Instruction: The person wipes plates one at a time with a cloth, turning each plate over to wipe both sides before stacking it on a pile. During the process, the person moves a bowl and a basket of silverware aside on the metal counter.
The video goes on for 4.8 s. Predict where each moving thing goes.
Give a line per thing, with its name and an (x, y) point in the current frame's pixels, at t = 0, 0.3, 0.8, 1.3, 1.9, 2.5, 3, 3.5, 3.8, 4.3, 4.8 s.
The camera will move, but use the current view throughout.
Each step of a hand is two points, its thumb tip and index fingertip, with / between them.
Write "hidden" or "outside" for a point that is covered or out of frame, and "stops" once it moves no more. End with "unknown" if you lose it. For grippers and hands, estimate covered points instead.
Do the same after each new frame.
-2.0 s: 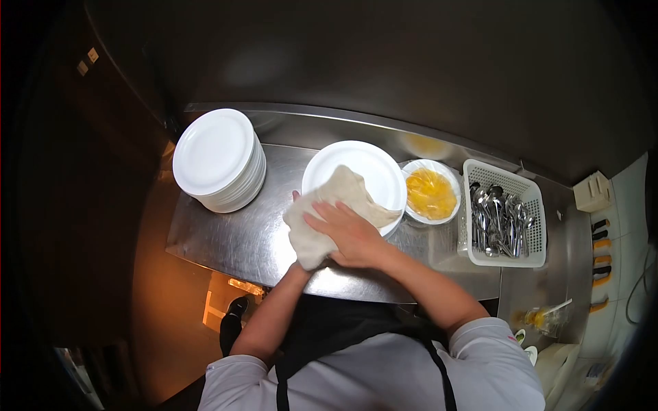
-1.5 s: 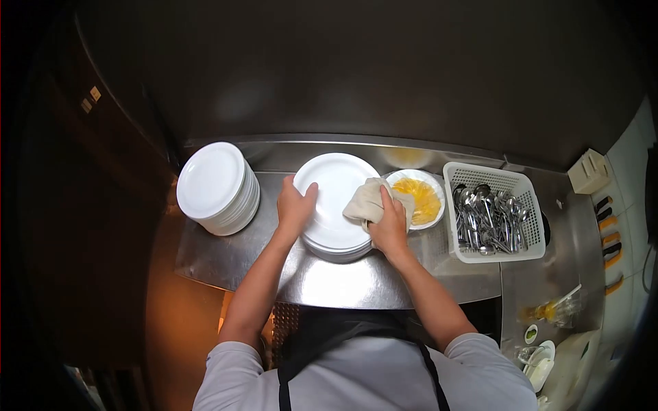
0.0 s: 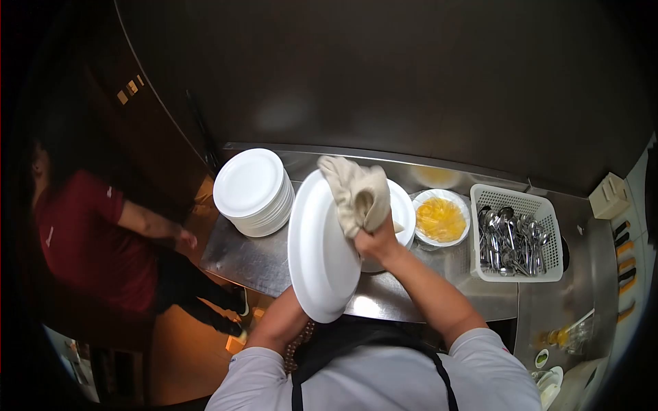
beige cloth: (357, 193) (320, 261) (414, 225) (423, 225) (498, 259) (483, 202) (412, 149) (392, 200) (380, 227) (395, 223) (407, 214)
white round plate: (323, 247) (328, 240) (358, 190) (367, 184) (424, 259) (412, 264) (399, 229) (370, 194) (257, 174) (236, 190) (248, 181)
left hand: (344, 215)/(354, 226) (336, 207)/(349, 219) (327, 144)/(313, 157) (335, 218)/(335, 206) (383, 240)/(389, 224) (388, 235)/(392, 229) (358, 204)/(361, 198) (327, 181)/(324, 178) (230, 195)/(226, 193) (224, 212)/(217, 211) (233, 207)/(215, 212)
right hand: (342, 231)/(340, 201) (319, 272)/(306, 232) (398, 223)/(407, 201) (412, 219)/(418, 199) (487, 286)/(501, 269) (470, 237)/(463, 198) (425, 196)/(410, 177) (395, 214)/(375, 197) (398, 213)/(380, 203) (420, 206)/(397, 194) (427, 201)/(414, 191)

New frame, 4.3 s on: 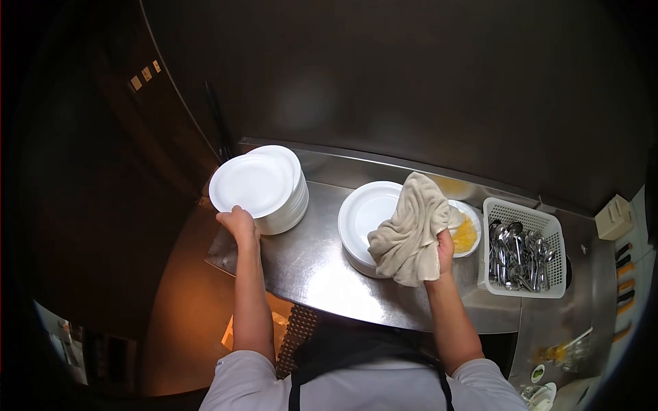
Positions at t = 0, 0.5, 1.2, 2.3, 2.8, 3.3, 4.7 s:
beige cloth: (413, 231) (424, 223) (369, 241) (383, 243) (385, 197) (399, 236) (385, 207)
white round plate: (250, 186) (260, 178) stops
white round plate: (372, 219) (372, 219) (372, 219) (372, 219) (372, 219) (383, 222) (344, 249)
left hand: (237, 207)/(230, 205) (246, 203)/(226, 206) (379, 274)/(357, 236) (382, 269)/(343, 234) (380, 271)/(334, 227) (350, 207)/(346, 190) (367, 215)/(378, 225)
right hand: (439, 216)/(417, 203) (446, 212)/(433, 200) (359, 276)/(353, 242) (372, 266)/(379, 234) (357, 211)/(364, 181) (388, 257)/(398, 227) (364, 234)/(363, 207)

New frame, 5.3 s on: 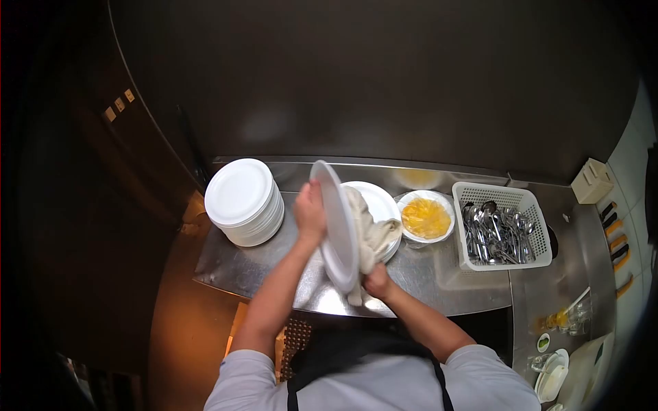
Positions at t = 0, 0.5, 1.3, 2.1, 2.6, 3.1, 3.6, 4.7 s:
beige cloth: (370, 238) (399, 207) (283, 232) (405, 183) (398, 183) (338, 229) (347, 210) (353, 230)
white round plate: (334, 226) (352, 171) (355, 239) (225, 203) (236, 190) stops
left hand: (318, 180)/(321, 193) (333, 200)/(307, 178) (324, 224)/(318, 199) (212, 221)/(198, 217) (230, 209)/(200, 217) (358, 265)/(323, 232) (360, 258)/(316, 227) (360, 260)/(324, 231)
right hand: (352, 264)/(346, 239) (386, 196)/(389, 184) (307, 222)/(285, 202) (395, 195)/(402, 175) (386, 191)/(398, 173) (321, 254)/(315, 225) (328, 233)/(321, 204) (361, 225)/(362, 218)

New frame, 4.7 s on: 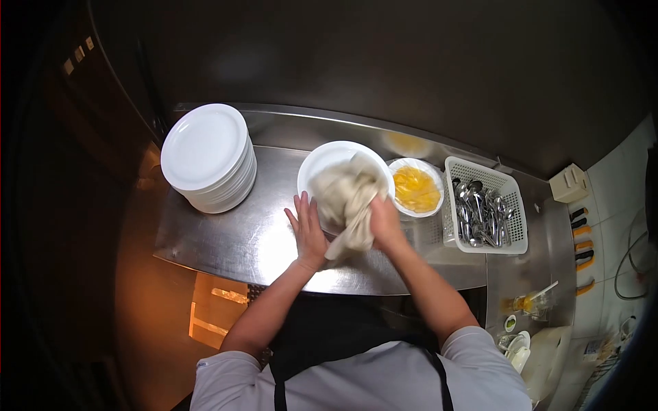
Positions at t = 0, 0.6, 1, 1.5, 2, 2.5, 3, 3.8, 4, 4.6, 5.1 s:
beige cloth: (347, 201) (322, 196) (346, 165) (369, 203) (402, 192) (365, 192) (338, 241) (384, 219) (391, 209) (402, 148) (338, 148)
white round plate: (345, 187) (345, 187) (345, 187) (345, 187) (361, 178) (298, 188) (281, 197) (339, 164) (361, 127) (340, 186) (315, 205)
left hand: (348, 233)/(309, 199) (351, 235)/(291, 198) (355, 239)/(294, 194) (305, 191)/(293, 176) (329, 149)/(311, 149) (333, 169)/(340, 177) (311, 183)/(325, 195) (306, 110)/(281, 112) (335, 142)/(294, 102) (304, 206)/(305, 178) (273, 197)/(255, 168)
right hand: (359, 198)/(358, 188) (323, 210)/(314, 181) (334, 169)/(338, 138) (368, 223)/(371, 192) (399, 194)/(415, 171) (361, 216)/(358, 173) (335, 276)/(331, 233) (379, 198)/(382, 174) (402, 173)/(392, 162) (389, 167)/(380, 129) (346, 180)/(332, 117)

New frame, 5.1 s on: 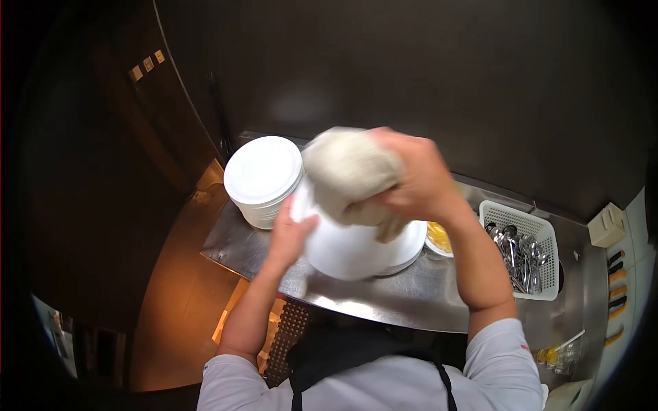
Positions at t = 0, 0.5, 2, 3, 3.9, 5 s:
beige cloth: (352, 175) (431, 210) (370, 203) (388, 202) (417, 225) (389, 199)
white round plate: (350, 231) (243, 180) (270, 165) stops
white round plate: (387, 224) (387, 224) (387, 224) (387, 224) (383, 222) (338, 237)
left hand: (314, 218)/(303, 193) (228, 200)/(214, 193) (381, 269)/(344, 230) (383, 267)/(336, 223) (355, 199)/(347, 193) (358, 218)/(372, 232)
right hand: (356, 199)/(348, 153) (430, 206)/(436, 191) (366, 220)/(359, 197) (383, 201)/(395, 177) (409, 235)/(435, 215) (373, 217)/(377, 191)

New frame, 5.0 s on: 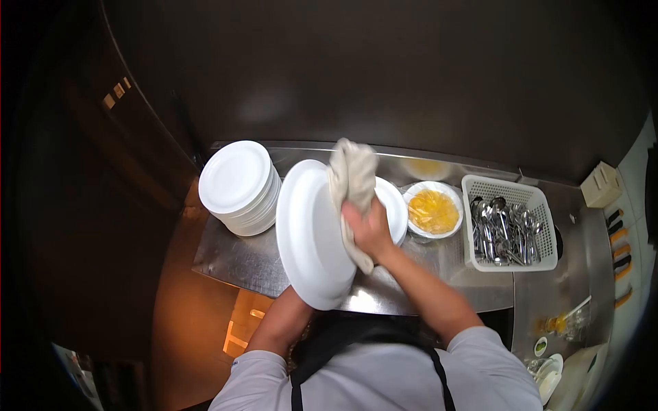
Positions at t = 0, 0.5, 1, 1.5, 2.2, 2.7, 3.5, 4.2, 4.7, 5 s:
beige cloth: (354, 190) (326, 258) (359, 223) (401, 201) (308, 167) (404, 184) (376, 177) (342, 199) (361, 184) (362, 233)
white round plate: (316, 234) (305, 218) (328, 226) (357, 162) (373, 250) (219, 198) (234, 175) stops
left hand: (332, 212)/(350, 225) (318, 211)/(337, 223) (319, 188)/(330, 199) (336, 196)/(317, 172) (338, 251)/(341, 235) (208, 217)/(198, 207) (326, 242)/(283, 218) (364, 259)/(318, 226) stops
right hand: (338, 211)/(342, 183) (324, 280)/(322, 243) (345, 254)/(344, 223) (393, 180)/(397, 173) (325, 199)/(315, 155) (395, 183)/(402, 169) (366, 196)/(384, 173) (335, 214)/(332, 191) (368, 199)/(369, 177) (364, 249)/(368, 229)

